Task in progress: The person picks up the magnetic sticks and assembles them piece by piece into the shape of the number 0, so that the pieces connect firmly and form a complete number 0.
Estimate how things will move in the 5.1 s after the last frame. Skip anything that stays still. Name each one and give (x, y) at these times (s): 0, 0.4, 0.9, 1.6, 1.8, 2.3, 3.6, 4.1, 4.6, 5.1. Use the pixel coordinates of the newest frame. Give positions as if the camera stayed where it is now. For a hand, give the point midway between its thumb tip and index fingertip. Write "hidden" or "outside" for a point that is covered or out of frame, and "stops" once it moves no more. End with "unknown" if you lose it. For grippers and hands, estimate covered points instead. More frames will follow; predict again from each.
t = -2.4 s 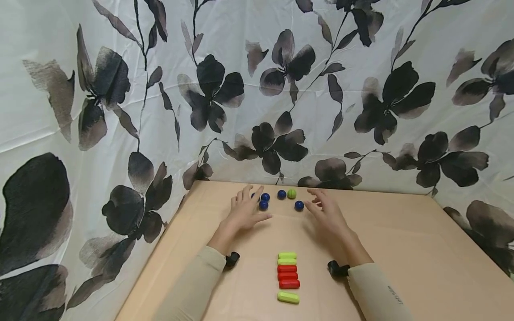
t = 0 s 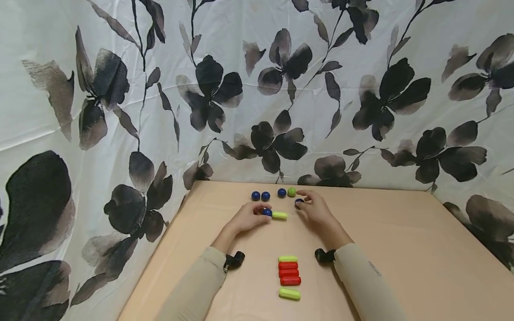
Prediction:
lime green magnetic stick: (288, 259) (288, 259) (288, 259) (288, 259) (288, 259) (287, 248) (298, 218) (297, 219) (296, 224) (296, 224)
right hand: (296, 199) (292, 208) (291, 210) (288, 226) (284, 243) (284, 251) (293, 223) (291, 223) (293, 207) (288, 212)

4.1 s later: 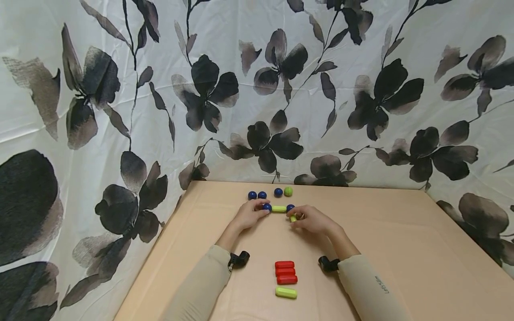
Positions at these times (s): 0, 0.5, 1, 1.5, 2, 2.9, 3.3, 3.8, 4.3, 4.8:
red magnetic stick: (284, 265) (284, 265) (284, 265) (284, 265) (284, 266) (286, 262) (285, 257) (273, 236) (267, 218) (267, 216)
left hand: (268, 207) (268, 207) (266, 209) (270, 231) (285, 265) (284, 264) (281, 260) (276, 245) (269, 222) (270, 218)
right hand: (287, 223) (289, 206) (284, 212) stops

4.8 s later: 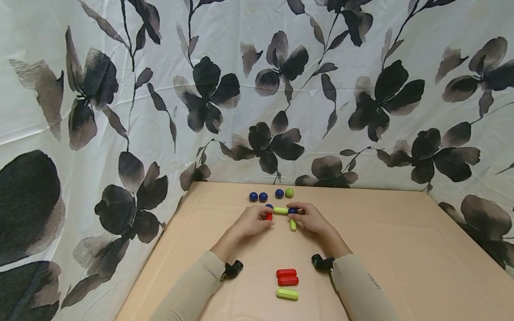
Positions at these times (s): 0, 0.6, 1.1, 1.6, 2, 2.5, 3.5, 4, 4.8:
green magnetic ball: (289, 193) (289, 193) (289, 193) (289, 193) (289, 193) (288, 193) (296, 192) (296, 198) (298, 213)
left hand: (273, 219) (271, 219) (271, 219) (268, 206) stops
right hand: (287, 211) (286, 211) (286, 211) (286, 211) (287, 203) (286, 192) (292, 192) (292, 199) (294, 214)

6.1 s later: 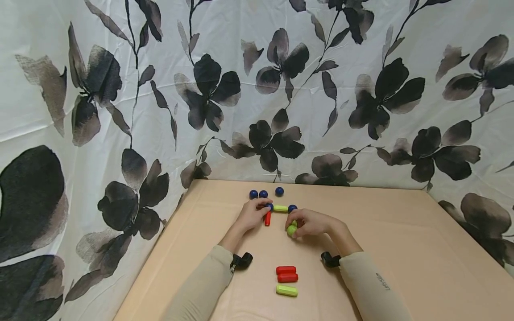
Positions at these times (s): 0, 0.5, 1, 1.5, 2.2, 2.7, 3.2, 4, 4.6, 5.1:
blue magnetic ball: (253, 194) (253, 194) (253, 194) (253, 194) (253, 194) (253, 194) (253, 196) (253, 199) (262, 202) (266, 220)
left hand: (270, 205) (269, 205) (269, 205) (269, 205) (266, 201) (255, 189) (257, 194) (257, 197) (264, 202) (268, 222)
right hand: (288, 235) (291, 234) (289, 218) (289, 207) stops

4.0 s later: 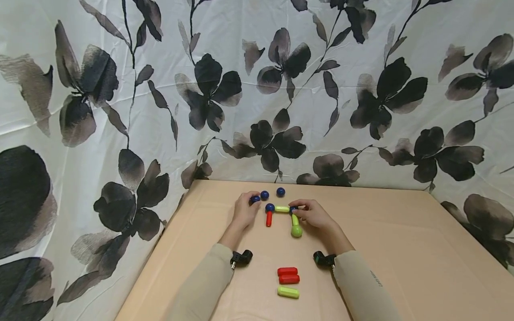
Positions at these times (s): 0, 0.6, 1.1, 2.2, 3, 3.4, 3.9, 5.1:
blue magnetic ball: (255, 200) (264, 203) (268, 221) (268, 227) stops
left hand: (259, 198) (265, 203) (270, 223) (271, 228) (270, 224) (267, 205) stops
right hand: (290, 210) (292, 209) (292, 209) (291, 208) (291, 207) (292, 207) (294, 204) (282, 264)

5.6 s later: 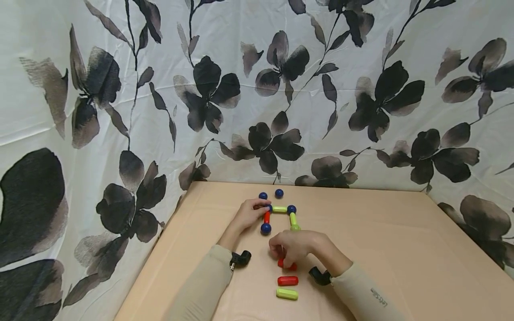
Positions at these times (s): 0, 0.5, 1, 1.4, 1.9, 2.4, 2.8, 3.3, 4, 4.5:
red magnetic stick: (287, 265) (282, 250) (283, 245) (291, 236) (297, 239) (298, 242) stops
left hand: (268, 206) (268, 206) (268, 207) (268, 207) (268, 207) (268, 207) (268, 207) (268, 207) (267, 204) (282, 222)
right hand: (279, 265) (274, 256) (277, 254) (286, 245) (293, 249) (294, 250) (293, 248) (290, 220) stops

